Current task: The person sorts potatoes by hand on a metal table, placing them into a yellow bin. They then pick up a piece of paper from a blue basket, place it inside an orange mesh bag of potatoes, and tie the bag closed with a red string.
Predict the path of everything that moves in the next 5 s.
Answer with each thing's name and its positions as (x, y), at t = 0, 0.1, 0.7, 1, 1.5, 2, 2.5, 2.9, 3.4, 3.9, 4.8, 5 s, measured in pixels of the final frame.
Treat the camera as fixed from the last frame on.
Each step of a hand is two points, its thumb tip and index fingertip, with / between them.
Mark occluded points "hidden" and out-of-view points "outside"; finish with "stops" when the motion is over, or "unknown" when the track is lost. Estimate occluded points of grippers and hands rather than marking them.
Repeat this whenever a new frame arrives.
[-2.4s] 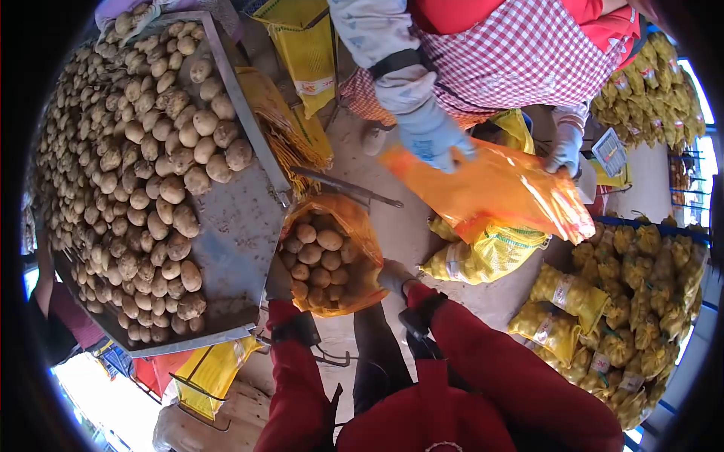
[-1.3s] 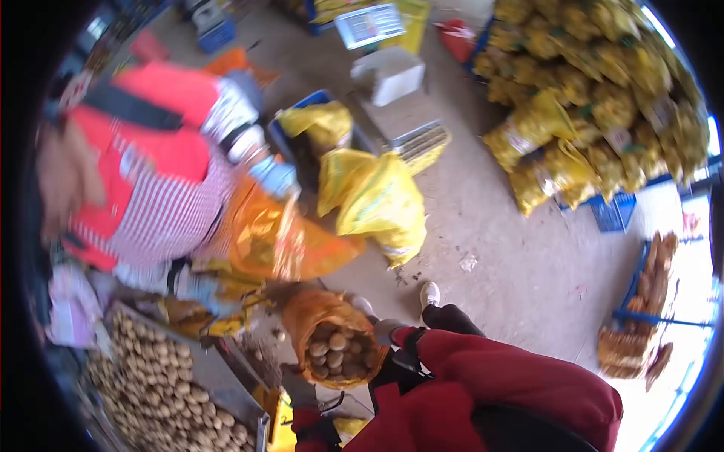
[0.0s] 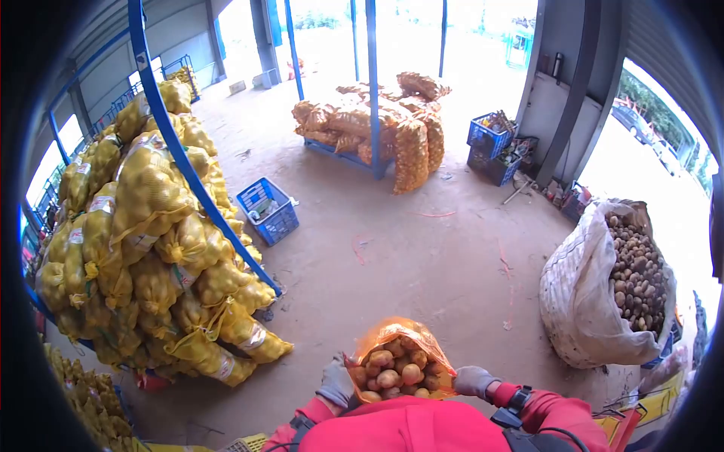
orange mesh bag of potatoes: (400, 362) (402, 342) (406, 255) (398, 220) (382, 173) (366, 160) stops
left hand: (351, 356)/(354, 365) (348, 313)/(361, 326) (374, 201)/(379, 208) (364, 171)/(370, 177) (350, 141)/(354, 145) (339, 128)/(345, 129) (347, 126)/(351, 128) (341, 127)/(340, 130) (343, 192)/(347, 196) (307, 191)/(309, 196) (268, 200)/(271, 206) (267, 191)/(269, 198)
right hand: (448, 389)/(455, 387) (439, 376)/(445, 375) (424, 268)/(427, 274) (418, 212)/(421, 218) (397, 154)/(401, 160) (385, 133)/(387, 137) (390, 139)/(392, 140) (394, 138)/(393, 139) (394, 129)/(396, 134) (338, 156)/(340, 160) (277, 159)/(280, 164) (275, 168)/(278, 173)

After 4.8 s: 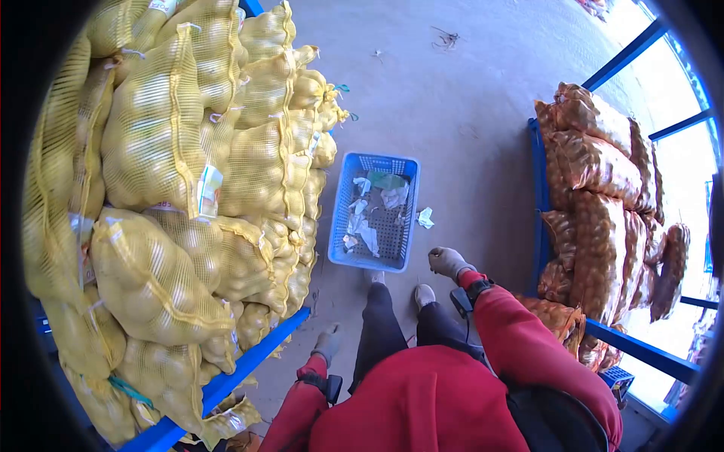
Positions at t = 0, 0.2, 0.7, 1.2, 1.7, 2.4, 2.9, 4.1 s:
crumpled white paper: (395, 197) (395, 197) (395, 197) (388, 193) (372, 209) (403, 185) (409, 282) (524, 412)
left hand: (339, 326)/(340, 326) (352, 309)/(350, 310) (374, 307)/(362, 299) (372, 276)/(363, 268) (372, 290)/(360, 284) (389, 210)/(376, 180) (393, 289)/(415, 272) (534, 405)/(538, 398)
right hand: (431, 256)/(429, 258) (416, 252)/(416, 255) (389, 202)/(394, 205) (392, 191)/(393, 196) (375, 215)/(377, 214) (422, 191)/(423, 180) (414, 292)/(398, 274) (534, 424)/(535, 418)

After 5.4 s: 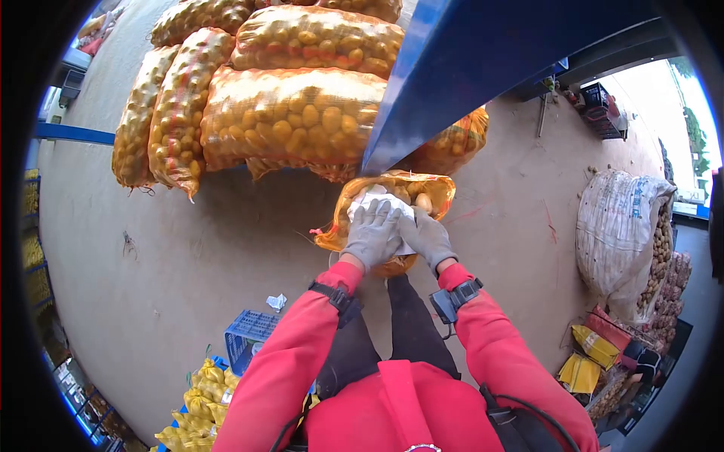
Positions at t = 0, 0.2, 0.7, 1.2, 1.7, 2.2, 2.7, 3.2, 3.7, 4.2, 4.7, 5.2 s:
orange mesh bag of potatoes: (387, 217) (387, 217) (387, 217) (384, 225) (377, 225) (372, 226) (369, 228) (371, 226) (378, 228) (383, 235) stops
crumpled white paper: (382, 215) (385, 217) (394, 222) (374, 216) (394, 220) (384, 220) (383, 222) (378, 223) (384, 232) (407, 248) stops
right hand: (408, 219)/(414, 210) (432, 233)/(435, 222) (441, 251)/(435, 241) (374, 239)/(365, 221) (416, 216)/(416, 199) (428, 220)/(430, 221) (448, 205)/(444, 211) (426, 269)/(427, 275) (383, 229)/(381, 226) (455, 242)/(440, 244) (460, 279)/(455, 282) (428, 293)/(424, 294)

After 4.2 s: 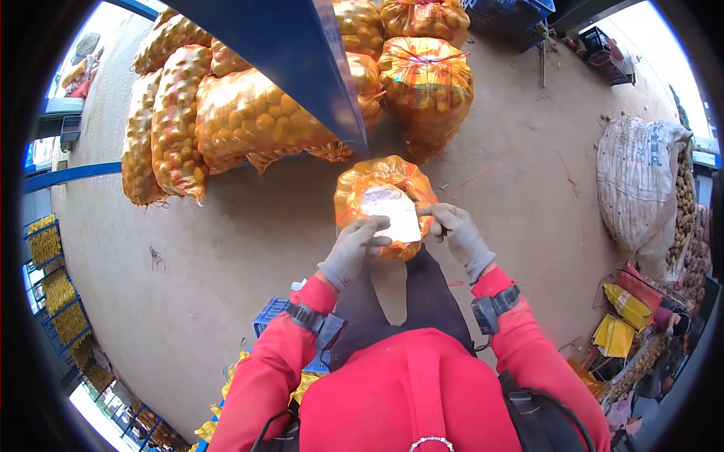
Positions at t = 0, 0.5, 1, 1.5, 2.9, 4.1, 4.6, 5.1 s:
orange mesh bag of potatoes: (385, 206) (414, 209) (422, 209) (399, 215) (404, 207) (384, 224) (408, 216) (421, 212)
left hand: (375, 223)/(385, 218) (402, 227)/(391, 194) (414, 227)/(407, 208) (355, 237)/(365, 239) (422, 227)/(401, 195) (391, 265)/(401, 257) (407, 222)/(413, 229) (402, 202)/(405, 212)
right hand: (440, 202)/(425, 206) (448, 241)/(447, 245) (415, 258)/(414, 260) (438, 257)/(432, 266) (435, 231)/(437, 232) (399, 229)/(401, 233) (438, 242)/(431, 215) (419, 264)/(409, 250)

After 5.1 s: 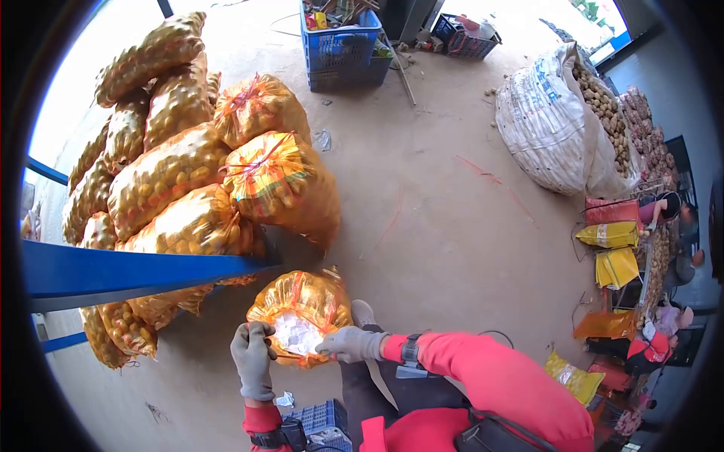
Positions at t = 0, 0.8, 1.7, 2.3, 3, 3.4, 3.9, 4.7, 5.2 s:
orange mesh bag of potatoes: (300, 316) (271, 327) (283, 315) (282, 318) (281, 321) (284, 320) (285, 317) (313, 317) (311, 315)
left hand: (258, 324)/(267, 331) (273, 336)/(277, 333) (301, 338)/(298, 331) (286, 335)/(291, 325) (282, 327)/(283, 321) (278, 326)/(276, 317) (274, 337)/(273, 325) (256, 283)/(251, 269) (263, 274)/(257, 277)
right hand: (332, 357)/(316, 350) (277, 340)/(254, 331) (289, 344)/(273, 334) (282, 324)/(295, 323) (295, 340)/(283, 337) (300, 342)/(288, 337) (302, 340)/(285, 336) (300, 353)/(291, 342) (287, 348)/(287, 342)

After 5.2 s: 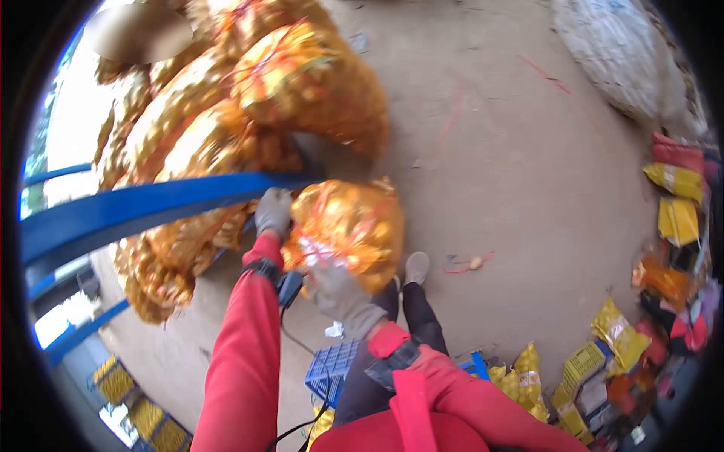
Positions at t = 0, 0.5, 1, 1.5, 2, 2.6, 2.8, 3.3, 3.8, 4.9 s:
orange mesh bag of potatoes: (345, 235) (318, 246) (306, 250) (317, 250) (312, 253) (309, 248) (308, 248) (318, 244) (320, 247) (384, 233)
left hand: (286, 190)/(282, 195) (331, 278)/(330, 255) (304, 280)/(309, 280) (288, 257)/(287, 234) (282, 241)/(292, 212) (313, 254)/(324, 228) (312, 263)/(321, 233) (325, 256)/(323, 227) (296, 228)/(299, 210) (344, 246)/(337, 213)
right hand: (308, 282)/(308, 273) (326, 260)/(319, 244) (319, 270)/(310, 256) (315, 254)/(313, 250) (308, 254)/(313, 258) (327, 256)/(323, 252) (320, 250)/(318, 244) (334, 265)/(330, 253) (314, 277)/(313, 268) (473, 301)/(470, 302)

